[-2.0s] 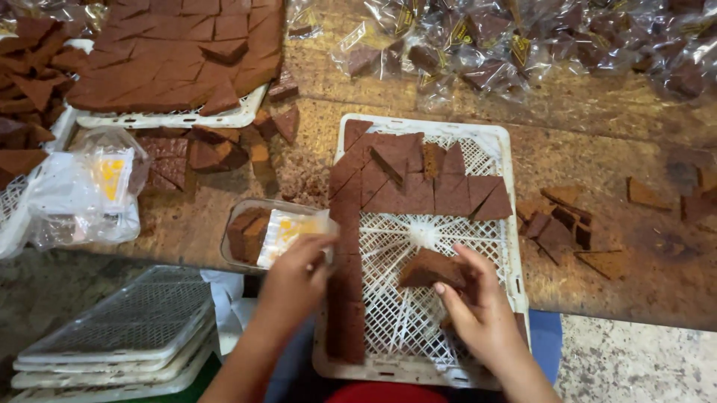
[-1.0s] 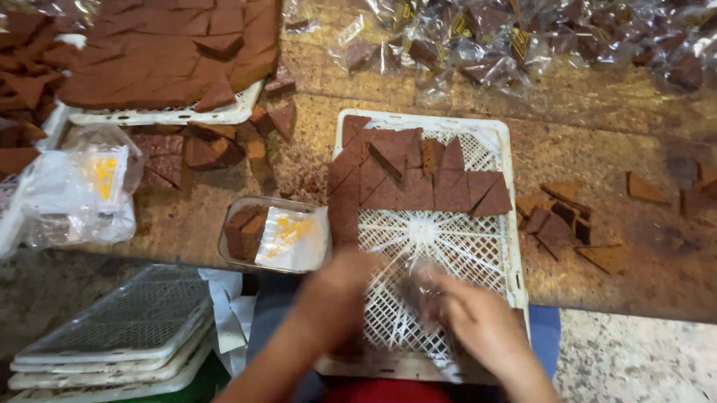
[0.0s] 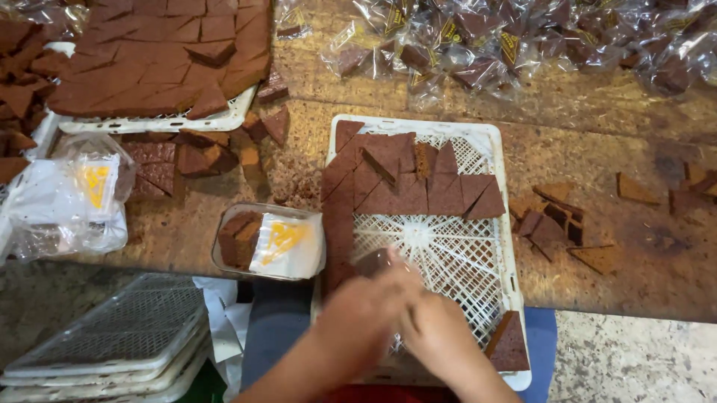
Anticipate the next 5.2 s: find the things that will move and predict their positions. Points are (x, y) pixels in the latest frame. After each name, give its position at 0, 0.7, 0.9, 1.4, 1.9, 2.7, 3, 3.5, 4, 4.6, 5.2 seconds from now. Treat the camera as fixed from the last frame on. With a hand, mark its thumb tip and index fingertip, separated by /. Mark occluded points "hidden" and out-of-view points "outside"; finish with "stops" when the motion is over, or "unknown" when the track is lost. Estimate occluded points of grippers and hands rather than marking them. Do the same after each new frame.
brown triangular cake piece: (507, 345) (455, 336) (419, 293) (367, 275) hidden hidden hidden hidden hidden hidden hidden
brown triangular cake piece: (487, 201) (487, 201) (487, 201) (487, 201) (464, 246) (429, 314) (392, 283) hidden hidden hidden hidden
brown triangular cake piece: hidden hidden hidden hidden hidden hidden hidden (448, 318) (427, 289) hidden hidden
brown triangular cake piece: hidden hidden hidden hidden hidden (448, 216) (448, 216) (448, 216) (448, 216) (448, 216) (370, 258)
clear wrapper with yellow label: hidden (291, 233) (324, 235) (345, 244) hidden hidden hidden hidden hidden hidden hidden
clear wrapper with yellow label: hidden hidden hidden hidden (291, 236) (324, 236) (350, 265) hidden hidden hidden hidden
clear wrapper with yellow label: hidden hidden hidden hidden hidden hidden hidden (288, 239) (326, 233) hidden hidden
clear wrapper with yellow label: hidden hidden hidden hidden hidden hidden hidden hidden hidden (288, 240) (340, 237)
left hand: (393, 316)/(418, 283) (297, 256)/(300, 253) (324, 273)/(341, 248) (356, 289)/(376, 241) (312, 255)/(319, 240) (326, 281)/(352, 250) (369, 297)/(388, 254) (301, 271)/(307, 264) (342, 276)/(360, 243) (315, 269)/(315, 259) (344, 273)/(356, 233)
right hand: (402, 310)/(388, 302) (451, 364)/(466, 341) (418, 317)/(430, 295) (398, 307)/(380, 279) (446, 223)/(448, 165) (429, 311)/(443, 301) (422, 320)/(404, 279) (478, 288)/(461, 248) (434, 310)/(425, 275) (460, 232)/(454, 190) (397, 288)/(371, 252)

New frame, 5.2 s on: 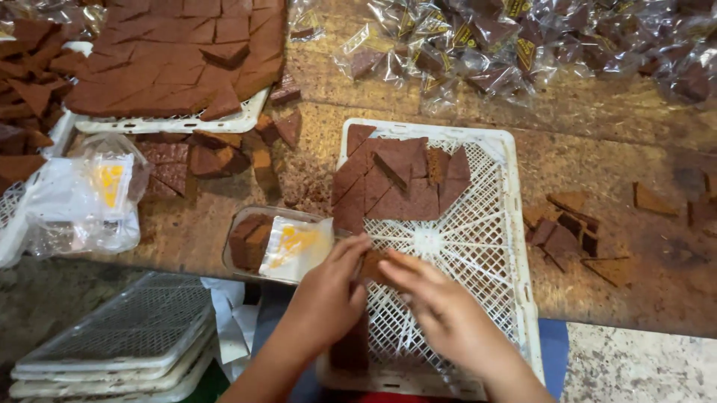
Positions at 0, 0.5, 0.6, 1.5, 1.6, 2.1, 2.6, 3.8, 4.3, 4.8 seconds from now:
brown triangular cake piece: (383, 269) (368, 255) hidden hidden hidden hidden hidden hidden hidden hidden
brown triangular cake piece: (393, 167) (393, 167) (393, 167) (391, 214) (368, 241) (377, 236) hidden hidden hidden hidden
brown triangular cake piece: hidden hidden hidden hidden hidden hidden hidden (419, 237) (405, 283) (420, 295)
clear wrapper with yellow label: (353, 246) (370, 247) hidden hidden hidden hidden hidden hidden hidden hidden
clear wrapper with yellow label: hidden (296, 245) (296, 245) (296, 238) (301, 239) (383, 245) hidden hidden hidden hidden
clear wrapper with yellow label: hidden hidden hidden hidden hidden (296, 244) (298, 239) (440, 272) hidden hidden
clear wrapper with yellow label: hidden hidden hidden hidden hidden hidden hidden hidden (301, 241) (411, 288)
left hand: (356, 282)/(369, 242) (391, 307)/(415, 280) (364, 300)/(394, 280) (303, 270)/(324, 240) (314, 276)/(337, 238) (389, 317)/(416, 279) (325, 268)/(322, 266) (340, 280)/(348, 262) (309, 271)/(321, 251) (366, 285)/(382, 281)
right hand: (410, 301)/(385, 263) (390, 284)/(377, 258) (403, 276)/(377, 259) (392, 231)/(395, 202) (389, 258)/(377, 231) (399, 257)/(399, 232) (459, 158)/(441, 136) (468, 267)/(446, 238) (408, 289)/(397, 255) (441, 284)/(417, 267)

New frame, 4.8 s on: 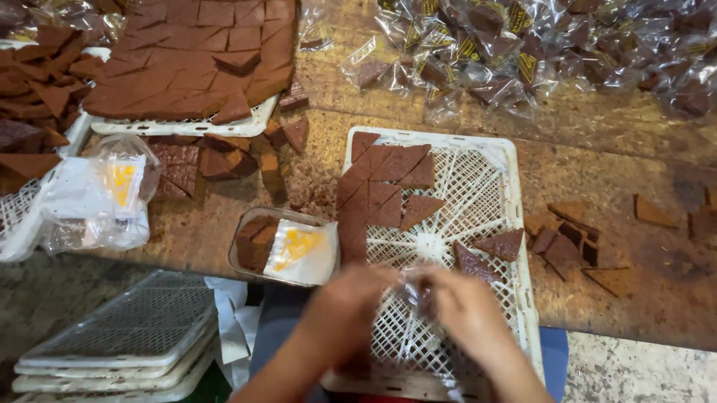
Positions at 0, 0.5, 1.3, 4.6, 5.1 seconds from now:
brown triangular cake piece: (502, 244) (512, 218) (462, 202) hidden hidden
clear wrapper with yellow label: (300, 250) (308, 241) (464, 219) hidden hidden
left hand: (368, 285)/(384, 281) (327, 266)/(331, 261) (331, 280)/(343, 257) unknown
right hand: (441, 287)/(419, 269) (511, 236)/(517, 215) (483, 266)/(482, 222) (509, 227)/(532, 210) (417, 175)/(413, 149)

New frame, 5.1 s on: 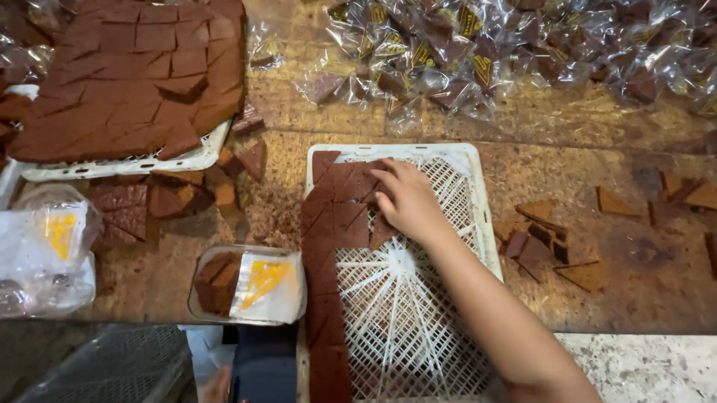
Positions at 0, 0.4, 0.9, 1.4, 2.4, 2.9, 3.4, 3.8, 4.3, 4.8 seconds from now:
brown triangular cake piece: hidden (384, 199) (451, 287) (337, 309) hidden hidden hidden hidden hidden hidden
brown triangular cake piece: hidden hidden (424, 324) (424, 324) (396, 308) (400, 154) hidden hidden hidden hidden
brown triangular cake piece: hidden hidden (359, 268) (359, 268) (359, 268) (359, 268) (345, 288) (340, 302) hidden hidden
brown triangular cake piece: hidden hidden (368, 320) (368, 320) (368, 320) (368, 320) (368, 320) (365, 331) (361, 342) (346, 281)
clear wrapper with yellow label: (268, 287) (268, 287) (273, 278) (315, 288) hidden hidden hidden hidden hidden hidden
clear wrapper with yellow label: hidden hidden hidden hidden (289, 278) (398, 170) hidden hidden hidden hidden
clear wrapper with yellow label: hidden hidden hidden hidden hidden (262, 287) (280, 283) (344, 298) hidden hidden
clear wrapper with yellow label: hidden hidden hidden hidden hidden hidden hidden hidden (268, 284) (348, 274)
right hand: (381, 196)/(375, 169) (393, 204)/(395, 203) (461, 297)/(470, 275) (378, 348)/(356, 315) (420, 336)/(404, 304) (402, 262)/(404, 233) (357, 299)/(344, 273) (386, 324)/(374, 331) (382, 355)/(366, 329) (376, 315)/(353, 287)

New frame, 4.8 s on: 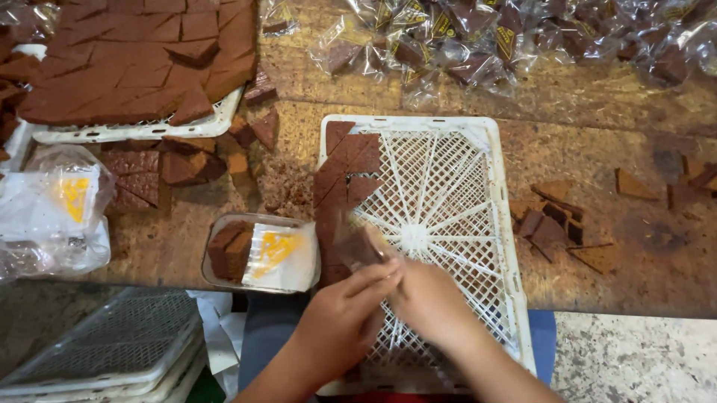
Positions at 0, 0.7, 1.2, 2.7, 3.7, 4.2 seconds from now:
brown triangular cake piece: (362, 189) (360, 213) (383, 93) hidden hidden hidden
brown square cake piece: hidden hidden hidden (390, 314) (376, 302) (376, 302)
clear wrapper with yellow label: (280, 255) (282, 242) (383, 111) hidden hidden hidden
left hand: (371, 303)/(394, 274) (301, 276)/(311, 248) (311, 282)/(321, 258) (298, 278)/(299, 270) (296, 266)/(301, 255) (295, 267)/(302, 255)
right hand: (388, 282)/(365, 255) (352, 229)/(354, 211) (382, 175)/(391, 133) (404, 307)/(395, 299) (389, 259)/(374, 240) (380, 286)/(373, 258)

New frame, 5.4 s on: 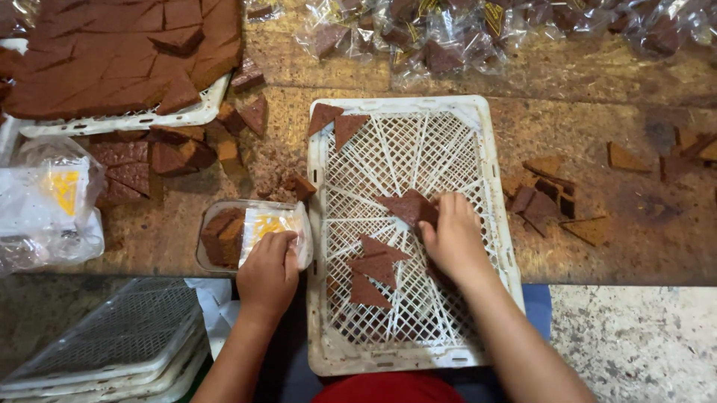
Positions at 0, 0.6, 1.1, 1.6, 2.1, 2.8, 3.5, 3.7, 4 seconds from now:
brown triangular cake piece: (427, 213) (449, 197) stops
brown triangular cake piece: hidden hidden (487, 244) (479, 218) (479, 218) (470, 236) (396, 249) (468, 220) hidden
clear wrapper with yellow label: (272, 229) (271, 229) (272, 227) (274, 231) (276, 232) (279, 226) (404, 262) (470, 225) hidden
left hand: (290, 250)/(295, 238) (290, 251)/(295, 239) (288, 248)/(293, 238) (271, 250)/(270, 240) (261, 253)/(277, 239) (300, 250)/(312, 230) (409, 331)/(442, 306) (332, 271)/(340, 251) (295, 253)/(287, 248)
right hand: (419, 232)/(429, 210) (457, 211)/(452, 203) (481, 227)/(473, 211) (534, 208)/(530, 188) (536, 218)/(549, 195) (479, 248)/(482, 227) (422, 288)/(416, 250) (494, 251)/(487, 208) (524, 206)/(534, 187)

